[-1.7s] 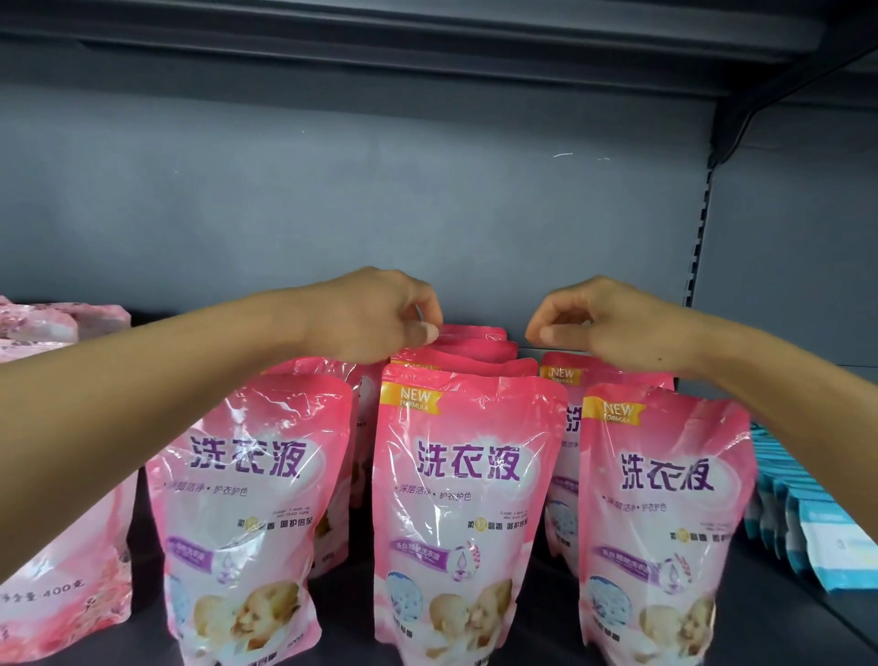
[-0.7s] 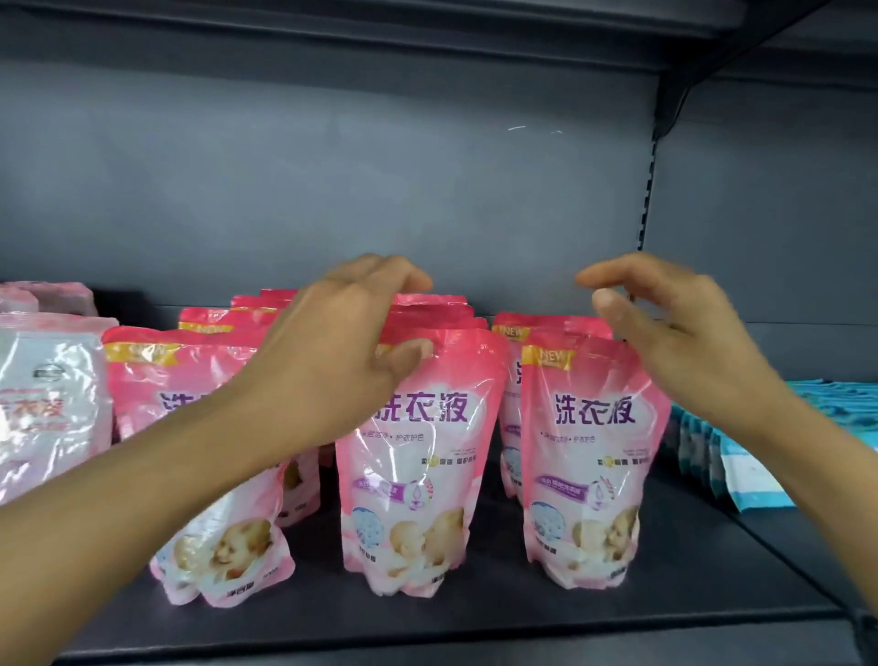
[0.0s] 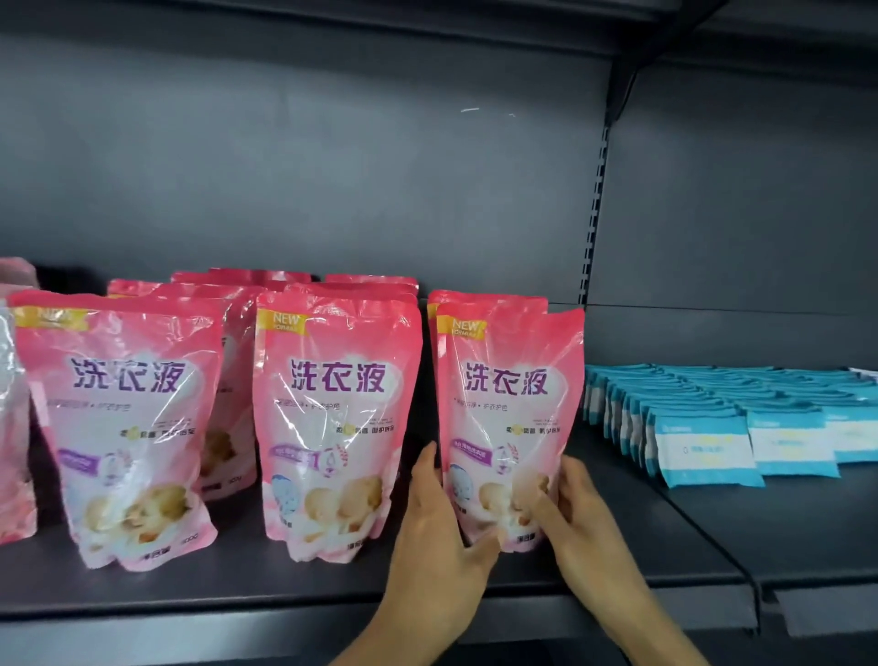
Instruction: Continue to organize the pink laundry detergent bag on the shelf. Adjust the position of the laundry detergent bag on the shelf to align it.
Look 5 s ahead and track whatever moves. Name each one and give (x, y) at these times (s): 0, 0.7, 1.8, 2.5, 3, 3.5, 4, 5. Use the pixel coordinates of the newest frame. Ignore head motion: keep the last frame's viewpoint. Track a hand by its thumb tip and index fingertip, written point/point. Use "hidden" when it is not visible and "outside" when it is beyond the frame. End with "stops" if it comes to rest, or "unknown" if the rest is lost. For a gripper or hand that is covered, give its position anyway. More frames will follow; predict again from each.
bright pink baby detergent bag: (333, 423) (333, 423) (323, 418) (348, 422) (351, 416) stops
bright pink baby detergent bag: (126, 426) (126, 426) (110, 424) (140, 422) (148, 417) (146, 429) stops
left hand: (504, 531)/(437, 431) (486, 538)/(443, 450) (168, 548)/(57, 417) (189, 528)/(80, 435) (190, 530)/(82, 436) (93, 584)/(79, 519) outside outside
right hand: (524, 483)/(524, 463) (521, 497)/(535, 448) (224, 544)/(373, 435) (288, 534)/(398, 426) (306, 540)/(393, 434) (308, 591)/(339, 507) (55, 604)/(56, 533) outside

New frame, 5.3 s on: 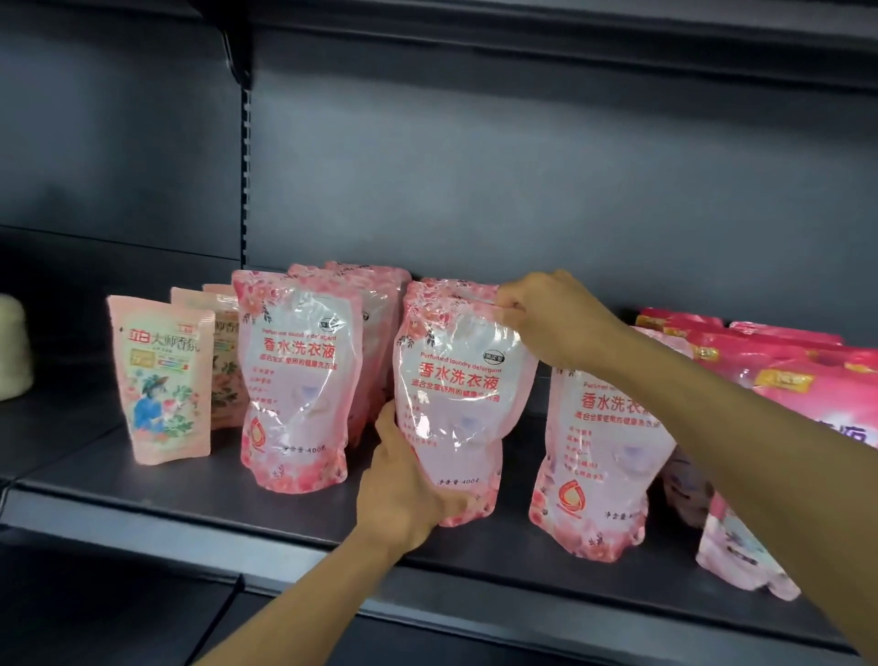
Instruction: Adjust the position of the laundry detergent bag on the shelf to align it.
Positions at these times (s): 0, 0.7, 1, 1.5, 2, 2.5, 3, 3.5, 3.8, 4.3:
left hand: (478, 505)/(412, 401) (485, 448)/(417, 373) (478, 451)/(419, 378) (420, 318)/(418, 311) (403, 311)/(409, 317) (420, 319)/(417, 304) (537, 439)/(545, 375) (600, 501)/(561, 410) (608, 506)/(568, 418) (433, 491)/(417, 420)
right hand: (507, 306)/(526, 328) (470, 294)/(485, 308) (466, 290)/(459, 305) (493, 319)/(505, 323) (505, 324)/(510, 330) (513, 330)/(509, 312) (645, 335)/(643, 340) (659, 327)/(648, 338) (658, 345)/(641, 314) (525, 353)/(522, 293)

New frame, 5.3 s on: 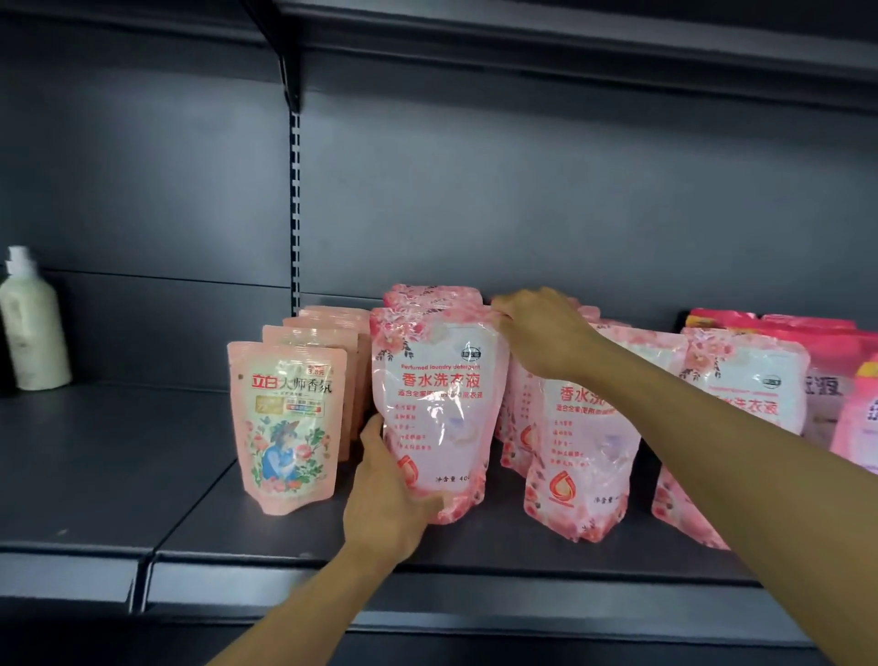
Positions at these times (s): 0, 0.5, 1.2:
left hand: (454, 501)/(395, 411) (434, 512)/(384, 417) (324, 486)/(246, 415)
right hand: (516, 317)/(517, 334) (516, 319)/(514, 339) (476, 453)/(474, 396)

